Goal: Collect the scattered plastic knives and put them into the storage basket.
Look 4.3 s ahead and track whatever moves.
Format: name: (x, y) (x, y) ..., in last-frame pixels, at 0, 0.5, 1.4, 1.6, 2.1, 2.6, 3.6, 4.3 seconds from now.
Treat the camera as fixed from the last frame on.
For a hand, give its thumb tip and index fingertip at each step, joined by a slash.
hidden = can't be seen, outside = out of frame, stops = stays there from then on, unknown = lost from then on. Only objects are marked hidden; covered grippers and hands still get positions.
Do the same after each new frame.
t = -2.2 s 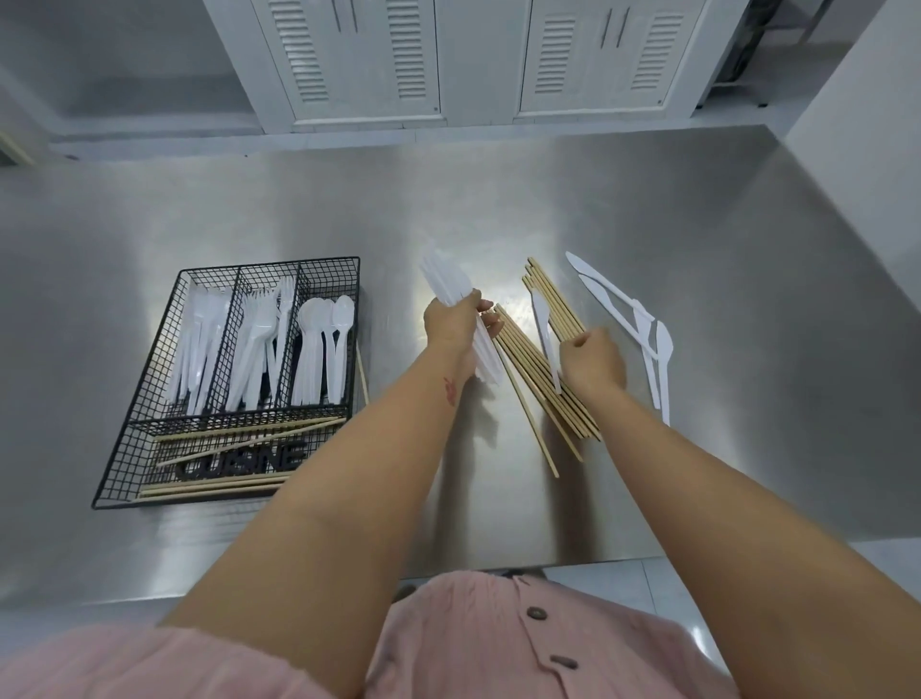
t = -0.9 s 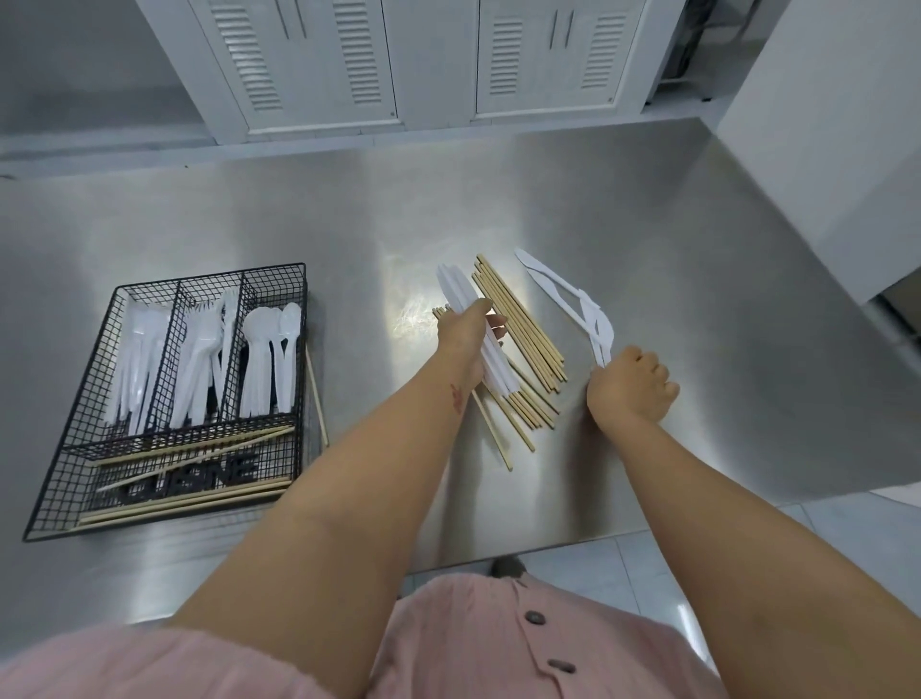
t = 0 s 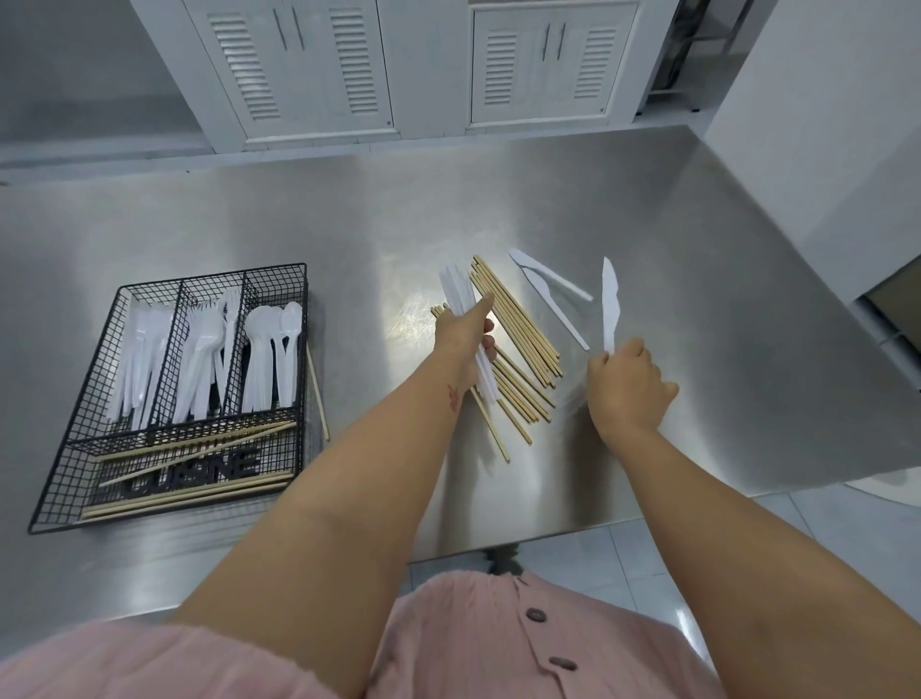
bundle of white plastic knives: (471, 329) (463, 315) (465, 314) (472, 293) (470, 274) (471, 290) (461, 301) (402, 325)
pair of white plastic knives: (610, 317) (515, 323) hidden hidden hidden hidden hidden hidden
left hand: (494, 296)/(483, 314) (489, 275)/(488, 294) (494, 281)/(486, 300) (485, 257)/(492, 277) (476, 254)/(474, 260) (478, 271)/(477, 276) (485, 272)/(481, 285) (420, 300)/(414, 307)
right hand: (615, 355)/(624, 362) (535, 353)/(543, 355) (514, 326)/(506, 336) (558, 320)/(532, 332) (578, 293)/(574, 298) (569, 307)/(578, 300) (504, 310)/(508, 317) (485, 329)/(498, 327)

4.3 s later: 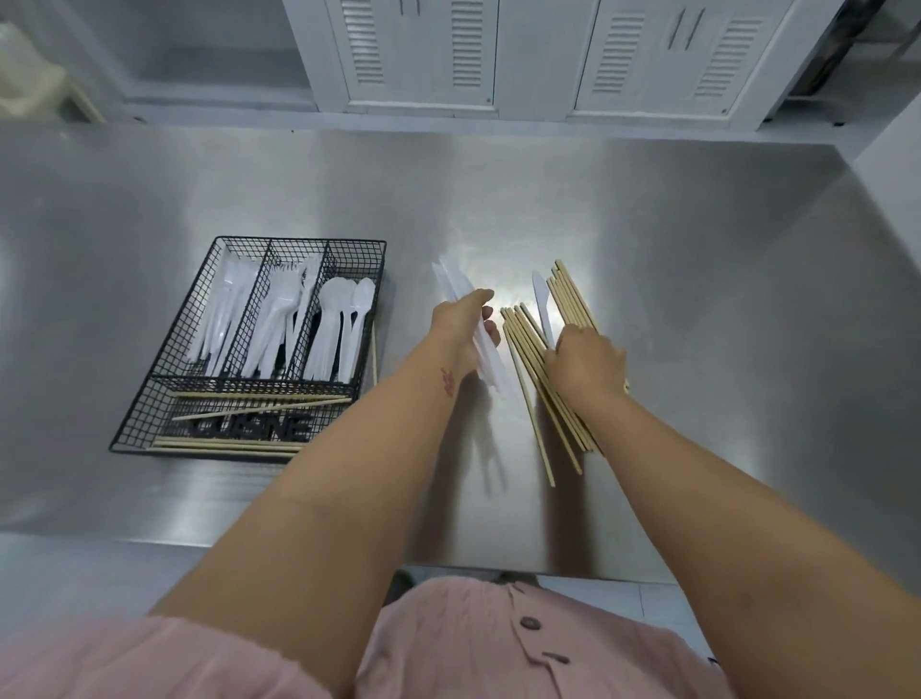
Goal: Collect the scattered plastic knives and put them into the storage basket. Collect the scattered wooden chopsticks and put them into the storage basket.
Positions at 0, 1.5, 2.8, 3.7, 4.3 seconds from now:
bundle of white plastic knives: (471, 323) (489, 260) (215, 298) stops
left hand: (494, 301)/(486, 306) (496, 221)/(490, 228) (179, 345)/(167, 318) (180, 347)/(169, 317) (201, 340)/(178, 305)
right hand: (555, 342)/(568, 342) (513, 295)/(493, 309) (220, 319)/(219, 339) (221, 324)/(235, 290) (379, 367)/(398, 368)

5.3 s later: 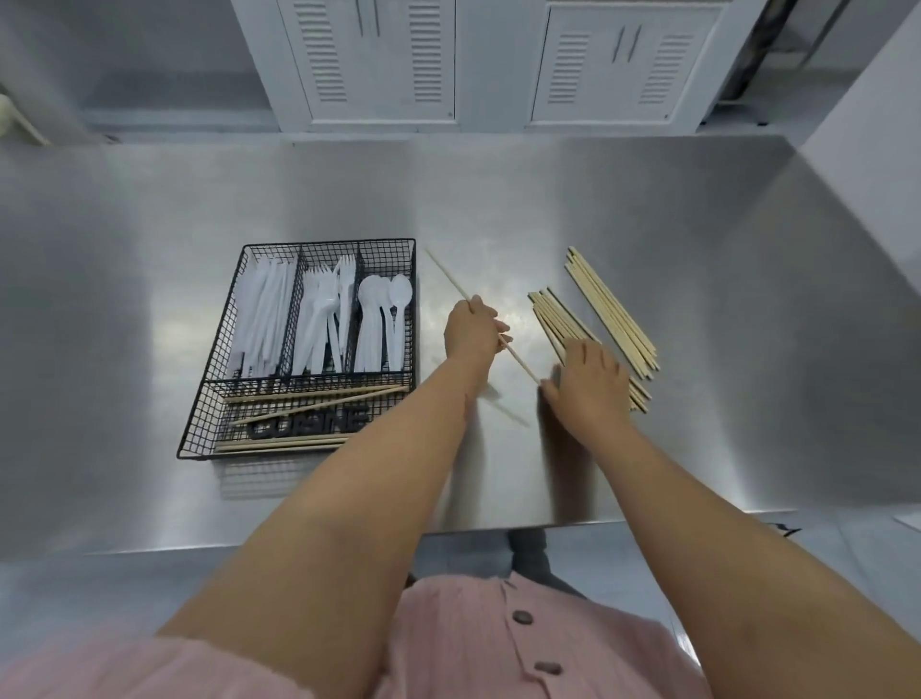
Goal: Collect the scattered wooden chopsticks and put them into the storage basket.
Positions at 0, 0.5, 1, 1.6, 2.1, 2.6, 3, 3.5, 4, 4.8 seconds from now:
single wooden chopstick: (482, 316) (520, 343) (526, 337) hidden hidden hidden hidden hidden hidden hidden
bunch of wooden chopsticks: (576, 346) (580, 340) (561, 318) (525, 343) (517, 349) (496, 314) (506, 260) (564, 233) (451, 256) (341, 334)
bunch of wooden chopsticks: (613, 313) (613, 313) (613, 313) (610, 302) (604, 311) (542, 294) hidden hidden hidden hidden
left hand: (473, 303)/(492, 316) (523, 324)/(527, 322) (546, 293)/(532, 318) (511, 293)/(515, 305) (518, 289)/(533, 307) (516, 251)/(525, 271) (504, 196)/(520, 215) (632, 167)/(621, 173) (461, 200)/(478, 225) (286, 312)/(240, 305)
right hand: (545, 376)/(569, 349) (597, 354)/(614, 337) (589, 342)/(585, 323) (606, 331)/(633, 308) (625, 340)/(626, 323) (560, 302)/(569, 321) (615, 281)/(580, 301) (595, 279)/(584, 268) (520, 306)/(517, 310) (391, 375)/(409, 368)

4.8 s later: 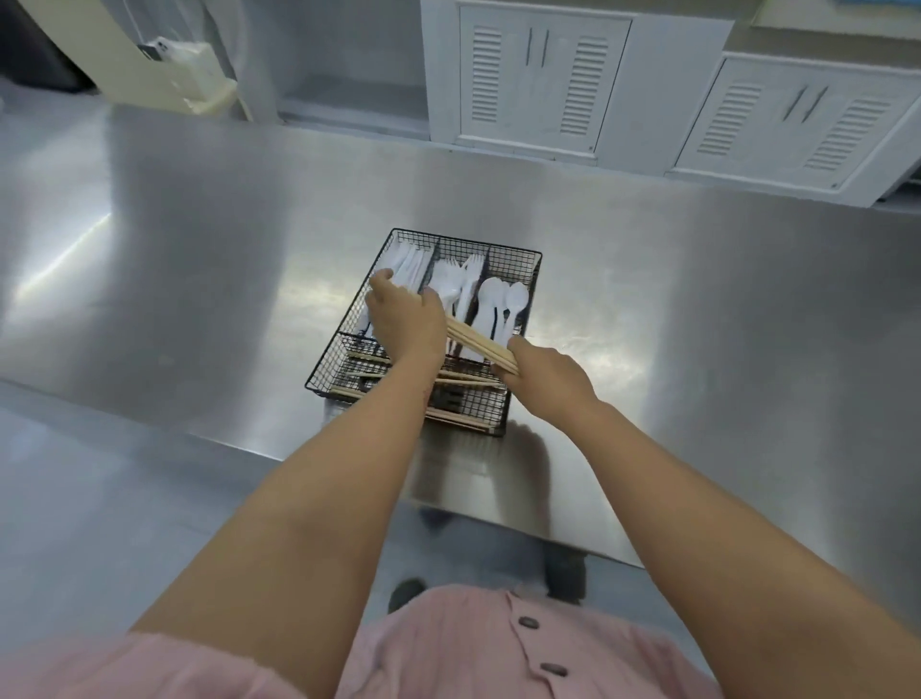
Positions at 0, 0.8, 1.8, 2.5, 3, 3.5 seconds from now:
bunch of wooden chopsticks: (449, 326) (470, 386) (630, 379) stops
black wire cutlery basket: (435, 327) (435, 327) (446, 328) (665, 301) (703, 284) (701, 282)
left hand: (425, 289)/(390, 274) (391, 348)/(385, 314) (352, 319)/(354, 324) (565, 283)/(561, 297) (609, 272)/(598, 277) (638, 262)/(617, 234)
right hand: (499, 368)/(517, 365) (449, 386)/(482, 361) (534, 366)/(531, 367) (770, 345)/(760, 344) (801, 319)/(790, 317) (780, 297)/(799, 285)

